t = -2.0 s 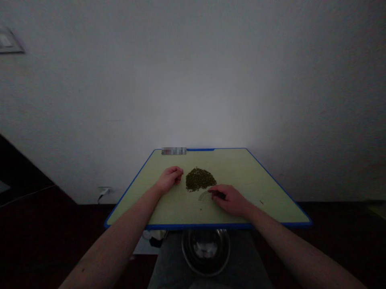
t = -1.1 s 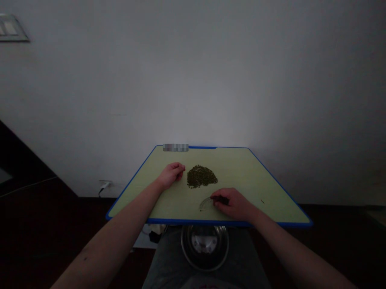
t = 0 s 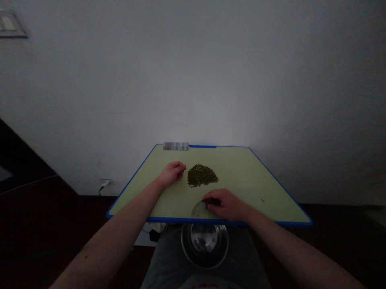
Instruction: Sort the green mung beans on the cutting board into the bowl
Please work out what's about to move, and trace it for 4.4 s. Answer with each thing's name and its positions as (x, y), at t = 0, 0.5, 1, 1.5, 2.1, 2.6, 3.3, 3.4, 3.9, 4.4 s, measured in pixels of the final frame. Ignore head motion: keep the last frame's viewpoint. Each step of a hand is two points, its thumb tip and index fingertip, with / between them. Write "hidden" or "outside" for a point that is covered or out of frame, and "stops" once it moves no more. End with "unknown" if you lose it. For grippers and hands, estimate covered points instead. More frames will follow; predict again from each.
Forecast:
small knife with dark handle: (204, 201) (208, 204) (219, 190) (213, 180) (207, 183) (208, 193) (215, 204) (216, 204) (218, 198) (205, 181)
right hand: (210, 207)/(202, 203) (213, 210)/(206, 206) (224, 196)/(218, 193) (217, 184)/(212, 182) (212, 187)/(206, 184) (214, 199)/(208, 196) (221, 211)/(214, 208) (222, 211)/(215, 209) (223, 205)/(217, 202) (210, 185)/(205, 184)

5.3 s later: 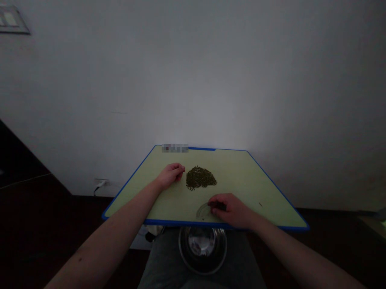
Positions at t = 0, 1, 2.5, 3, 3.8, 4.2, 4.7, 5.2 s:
small knife with dark handle: (209, 204) (215, 191) (201, 189) (207, 203) (217, 198) (207, 183) (200, 190) (203, 202)
right hand: (215, 211)/(209, 208) (219, 196)/(214, 192) (207, 196)/(200, 193) (212, 210)/(205, 207) (222, 204)/(216, 202) (210, 188)/(205, 187) (204, 197)/(199, 194) (209, 208)/(202, 205)

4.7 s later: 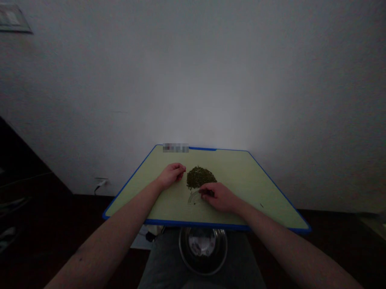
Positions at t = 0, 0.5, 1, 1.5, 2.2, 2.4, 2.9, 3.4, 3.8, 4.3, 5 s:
small knife with dark handle: (200, 190) (203, 202) (213, 207) (222, 208) (207, 186) (202, 185) (197, 184) (191, 195) (199, 199) (188, 199) (195, 204)
right hand: (205, 197)/(199, 194) (209, 209)/(203, 205) (219, 213)/(213, 212) (227, 214)/(221, 213) (210, 191)/(205, 187) (205, 190)/(200, 186) (201, 189)/(195, 186) (196, 199)/(191, 199) (205, 205)/(199, 204) (194, 204)/(188, 202) (200, 206)/(194, 207)

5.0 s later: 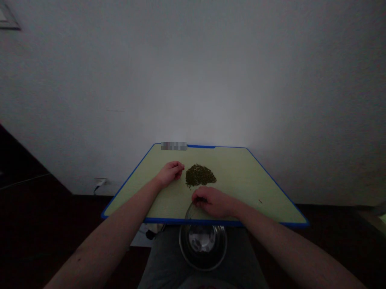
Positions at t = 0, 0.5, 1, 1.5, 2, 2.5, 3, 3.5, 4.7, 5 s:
small knife with dark handle: (194, 201) (204, 201) (211, 204) (215, 191) (198, 179) (201, 193) (201, 197) (198, 201) (224, 189) (213, 183)
right hand: (199, 204)/(193, 205) (208, 206)/(203, 206) (217, 210)/(212, 210) (221, 197)/(216, 196) (203, 185)/(198, 183) (206, 197)/(201, 196) (207, 201)/(202, 199) (204, 206)/(199, 204) (229, 194)/(225, 193) (221, 189)/(216, 186)

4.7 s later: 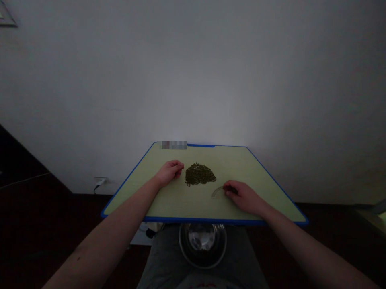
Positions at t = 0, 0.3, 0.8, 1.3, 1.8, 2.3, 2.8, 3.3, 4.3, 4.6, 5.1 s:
small knife with dark handle: (224, 188) (213, 182) (200, 178) (198, 182) (203, 185) (204, 190) (208, 195) (212, 199) (214, 203) (214, 201) (213, 194)
right hand: (229, 193)/(224, 192) (221, 187)/(216, 184) (203, 182)/(199, 180) (203, 188)/(198, 185) (208, 191)/(202, 187) (208, 196)/(203, 194) (212, 201)/(206, 199) (217, 206)/(210, 202) (220, 209)/(212, 206) (220, 208)/(212, 204) (218, 201)/(211, 196)

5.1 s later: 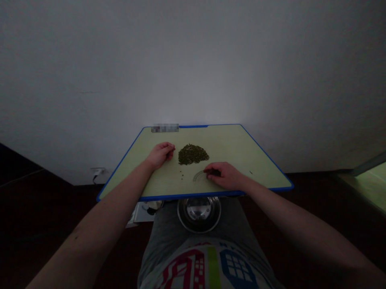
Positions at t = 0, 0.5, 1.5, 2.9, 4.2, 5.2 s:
small knife with dark handle: (206, 171) (192, 162) (192, 176) (194, 163) (196, 178) (200, 178)
right hand: (210, 177)/(204, 173) (196, 165)/(191, 164) (197, 179)/(193, 179) (199, 167)/(194, 164) (201, 183)/(195, 181) (205, 184)/(199, 182)

